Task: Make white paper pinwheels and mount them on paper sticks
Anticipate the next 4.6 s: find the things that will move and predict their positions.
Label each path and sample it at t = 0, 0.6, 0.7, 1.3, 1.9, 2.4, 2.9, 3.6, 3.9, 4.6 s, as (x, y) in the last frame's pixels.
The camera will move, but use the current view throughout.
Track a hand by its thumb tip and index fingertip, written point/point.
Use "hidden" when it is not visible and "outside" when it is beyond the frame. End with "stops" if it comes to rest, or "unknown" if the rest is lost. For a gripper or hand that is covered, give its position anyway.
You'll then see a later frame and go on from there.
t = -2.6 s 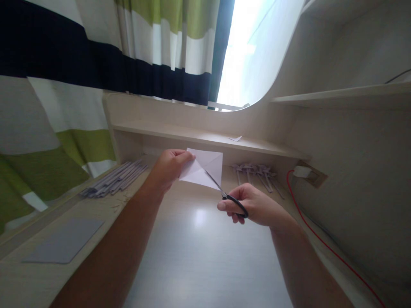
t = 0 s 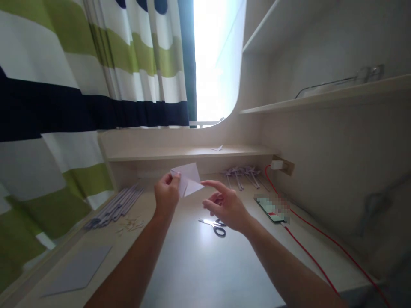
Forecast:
white paper square: (187, 179) (196, 160) (197, 159) (194, 178) (189, 171) (187, 169) stops
left hand: (180, 174)/(181, 178) (185, 158)/(184, 163) (186, 159)/(185, 161) (197, 177)/(197, 179) (195, 172)/(194, 171) (192, 169)/(190, 170) stops
right hand: (203, 203)/(201, 185) (198, 177)/(197, 171) (201, 173)/(200, 169) (207, 187)/(203, 185) (207, 185)/(203, 181) (206, 181)/(204, 178) stops

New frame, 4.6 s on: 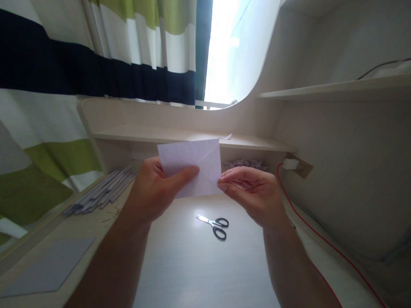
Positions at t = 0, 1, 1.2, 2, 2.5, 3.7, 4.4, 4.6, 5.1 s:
white paper square: (192, 168) (192, 169) (192, 169) (192, 167) (194, 167) (157, 147) (155, 146) (160, 148) (167, 151)
black-handled scissors: (214, 224) (214, 224) (214, 224) (214, 224) (214, 224) (214, 223) (228, 189) (229, 200) (225, 197)
left hand: (203, 169)/(197, 169) (206, 172)/(201, 170) (207, 172)/(202, 170) (207, 170)/(203, 170) (210, 169)/(205, 172) (169, 147)/(166, 144) (167, 145)/(165, 145) (173, 148)/(169, 146) (182, 150)/(173, 132)
right hand: (219, 187)/(220, 182) (217, 192)/(217, 186) (218, 191)/(218, 186) (218, 185)/(220, 181) (220, 183)/(226, 175) (220, 229)/(223, 223) (216, 198)/(221, 193) (216, 218)/(230, 207) (215, 220)/(230, 210)

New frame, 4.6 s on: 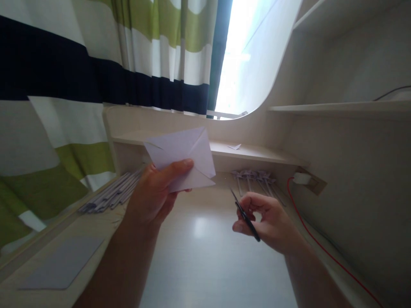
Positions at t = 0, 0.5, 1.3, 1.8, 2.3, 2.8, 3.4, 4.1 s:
white paper square: (183, 159) (190, 162) (191, 163) (190, 163) (188, 162) (223, 204) (224, 180) (204, 172)
black-handled scissors: (244, 214) (239, 211) (240, 211) (239, 209) (239, 209) (266, 189) (265, 186) (218, 236)
left hand: (196, 160)/(191, 157) (203, 162)/(195, 144) (203, 164)/(196, 151) (203, 163)/(196, 152) (201, 163)/(195, 160) (226, 207)/(227, 210) (228, 181)/(225, 178) (212, 173)/(210, 170)
right hand: (230, 230)/(243, 221) (228, 232)/(243, 224) (228, 229)/(244, 224) (229, 229)/(248, 225) (230, 229)/(247, 222) (244, 202)/(249, 198) (244, 191)/(246, 194) (219, 252)/(227, 245)

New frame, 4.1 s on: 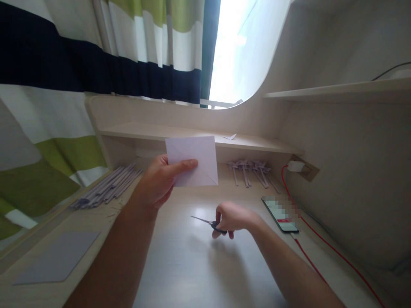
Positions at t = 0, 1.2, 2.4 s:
white paper square: (193, 161) (206, 172) (211, 175)
black-handled scissors: (213, 224) (216, 239) (216, 239)
left hand: (202, 161)/(200, 159) (215, 173)/(212, 170) (220, 176)/(217, 175)
right hand: (214, 239)/(222, 232) (230, 199)/(228, 195) (231, 200)/(229, 198)

